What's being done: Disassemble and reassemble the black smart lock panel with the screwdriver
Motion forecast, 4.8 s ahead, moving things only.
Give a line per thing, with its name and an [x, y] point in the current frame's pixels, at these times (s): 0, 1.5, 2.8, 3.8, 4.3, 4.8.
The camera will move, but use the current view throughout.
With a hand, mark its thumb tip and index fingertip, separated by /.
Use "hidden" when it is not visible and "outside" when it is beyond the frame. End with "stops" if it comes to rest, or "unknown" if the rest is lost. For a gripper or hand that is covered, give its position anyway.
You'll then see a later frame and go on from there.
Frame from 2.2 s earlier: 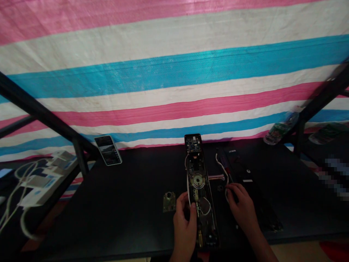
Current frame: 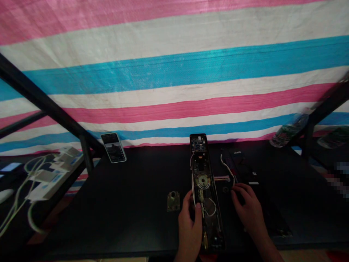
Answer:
right hand: [232, 191]/[230, 190] [197, 161]/[194, 163] [199, 164]/[196, 165] [196, 169]/[192, 169] stops

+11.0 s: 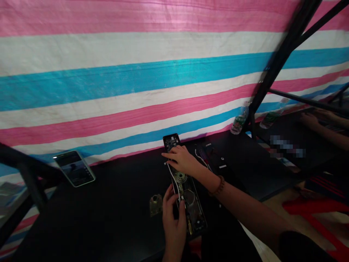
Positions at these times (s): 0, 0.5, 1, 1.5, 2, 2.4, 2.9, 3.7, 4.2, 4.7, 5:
thin white wire with connector: [175, 181] [178, 178] [177, 177] [176, 176] [174, 175] [175, 174] [173, 176] [171, 178] [174, 173] stops
left hand: [181, 201]/[182, 197] [180, 201]/[182, 198] [178, 200]/[180, 197] [177, 199]/[179, 196] [173, 165]/[168, 163] [172, 166]/[169, 162] [170, 165]/[168, 162] [169, 163]/[168, 159] [172, 161]/[169, 160] [172, 161]/[170, 159] [172, 165]/[170, 160]
right hand: [167, 162]/[162, 155] [173, 160]/[166, 158] [179, 153]/[180, 156] [181, 154]/[174, 155] [173, 149]/[171, 150] [167, 151]/[164, 152] [169, 153]/[166, 155] [168, 153]/[164, 155] [171, 149]/[167, 151] [169, 150]/[168, 152] [170, 150]/[170, 152]

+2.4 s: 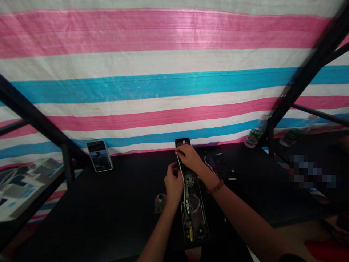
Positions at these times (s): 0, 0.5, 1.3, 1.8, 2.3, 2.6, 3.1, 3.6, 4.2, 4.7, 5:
left hand: [181, 168]/[178, 164] [180, 166]/[178, 164] [179, 165]/[178, 160] [181, 163]/[178, 161] [182, 163]/[179, 160] [181, 167]/[179, 162] [181, 170]/[178, 162] [180, 171]/[179, 162] [180, 175]/[180, 166] stops

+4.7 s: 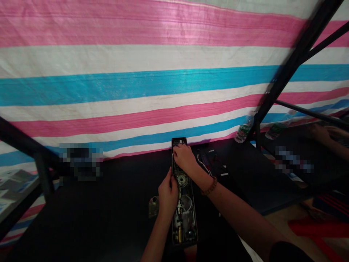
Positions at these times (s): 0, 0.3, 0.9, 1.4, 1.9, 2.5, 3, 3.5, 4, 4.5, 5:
left hand: [174, 176]/[172, 167] [175, 177]/[172, 168] [174, 189]/[172, 180] [174, 189]/[173, 180] [176, 190]/[172, 180] [176, 190]/[172, 181] [178, 191]/[172, 181] [175, 192]/[172, 182] [174, 192]/[173, 182] [177, 193]/[173, 183] [177, 192]/[174, 183]
right hand: [174, 152]/[173, 153] [175, 153]/[173, 153] [175, 151]/[173, 153] [174, 153]/[172, 155] [174, 151]/[172, 154] [173, 151]/[172, 154] [174, 152]/[173, 154] [174, 153]/[173, 153] [175, 152]/[174, 153] [175, 152]/[174, 153] [175, 162]/[174, 162]

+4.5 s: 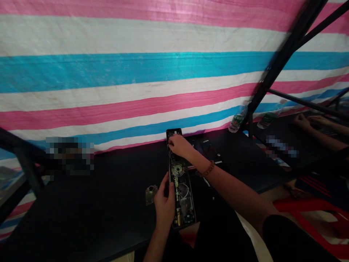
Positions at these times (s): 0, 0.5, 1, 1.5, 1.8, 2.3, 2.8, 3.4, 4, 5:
small metal plate with round hole: [151, 195] [151, 195] [151, 195] [151, 195] [151, 195] [149, 194] [178, 174] stops
small black ring: [198, 173] [198, 173] [198, 173] [198, 173] [198, 173] [180, 171] hidden hidden hidden hidden
right hand: [170, 144]/[169, 145] [170, 153]/[169, 153] [176, 154]/[171, 149] [202, 169]/[198, 167] [198, 172]/[196, 171] [177, 172]/[175, 169] [202, 187]/[198, 178] [218, 176]/[215, 171] [191, 142]/[189, 142] [178, 145]/[178, 146]

